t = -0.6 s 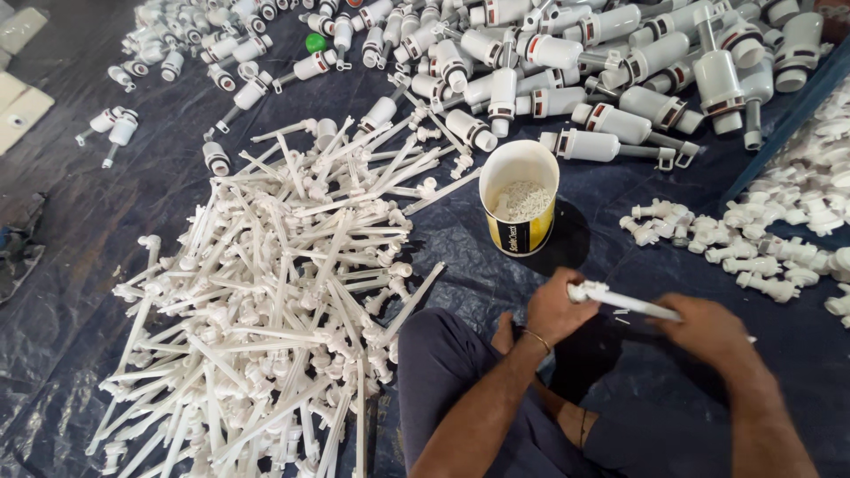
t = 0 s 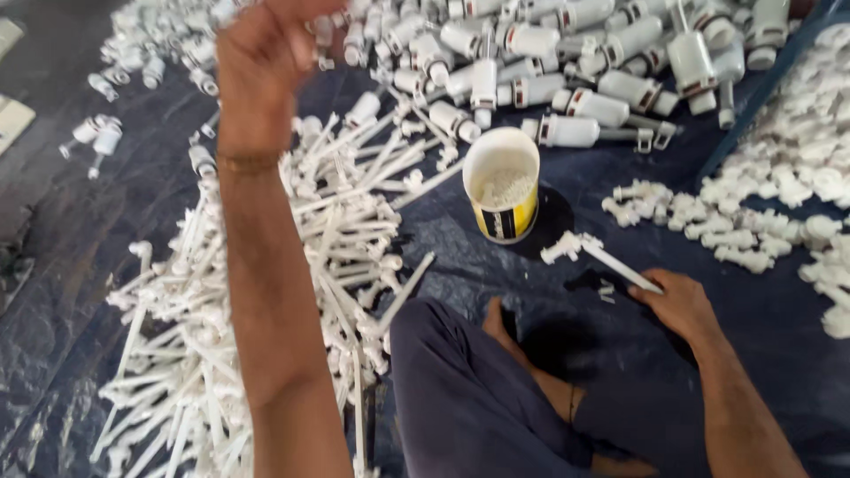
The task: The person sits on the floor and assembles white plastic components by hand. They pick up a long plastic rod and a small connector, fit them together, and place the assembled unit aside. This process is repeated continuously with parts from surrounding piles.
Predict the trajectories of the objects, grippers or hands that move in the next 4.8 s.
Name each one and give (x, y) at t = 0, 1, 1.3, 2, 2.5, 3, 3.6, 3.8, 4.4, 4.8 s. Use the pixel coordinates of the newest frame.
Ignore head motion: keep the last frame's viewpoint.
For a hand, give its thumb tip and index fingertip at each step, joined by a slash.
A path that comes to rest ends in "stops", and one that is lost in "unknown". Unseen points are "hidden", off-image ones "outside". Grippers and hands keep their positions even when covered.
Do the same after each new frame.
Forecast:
white plastic rod with connector: (604, 259) (389, 283) (382, 266) stops
left hand: (269, 75)/(304, 39) (547, 351)/(549, 336) (544, 352)/(545, 338) (522, 286)/(517, 259) (253, 72)/(180, 41) (290, 115)/(246, 103) outside outside (383, 162)/(369, 168) (469, 287)/(463, 279)
right hand: (633, 292)/(640, 282) (507, 269)/(504, 258) (564, 320)/(564, 312) (572, 328)/(573, 320) (571, 330)/(572, 323) (572, 337)/(574, 330) stops

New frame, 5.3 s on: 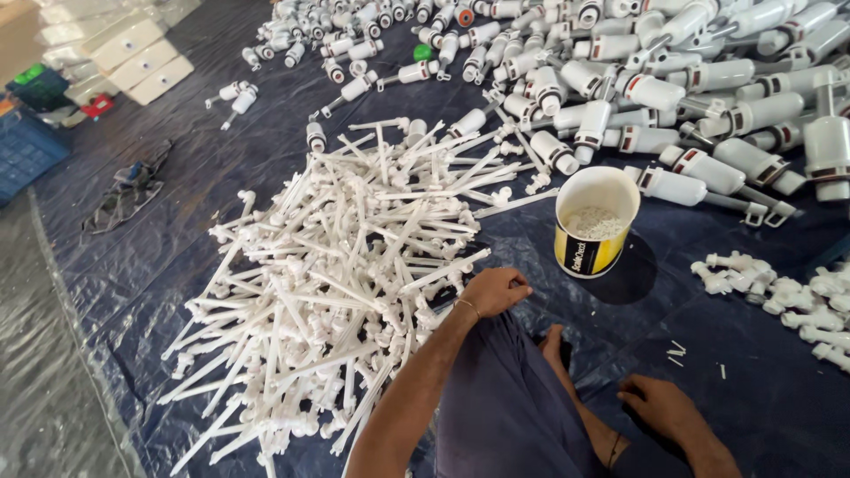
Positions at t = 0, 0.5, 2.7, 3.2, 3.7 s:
right hand: (621, 394)/(623, 388) (621, 393)/(624, 388) (633, 407)/(638, 400) (635, 408)/(637, 401) (619, 396)/(620, 387)

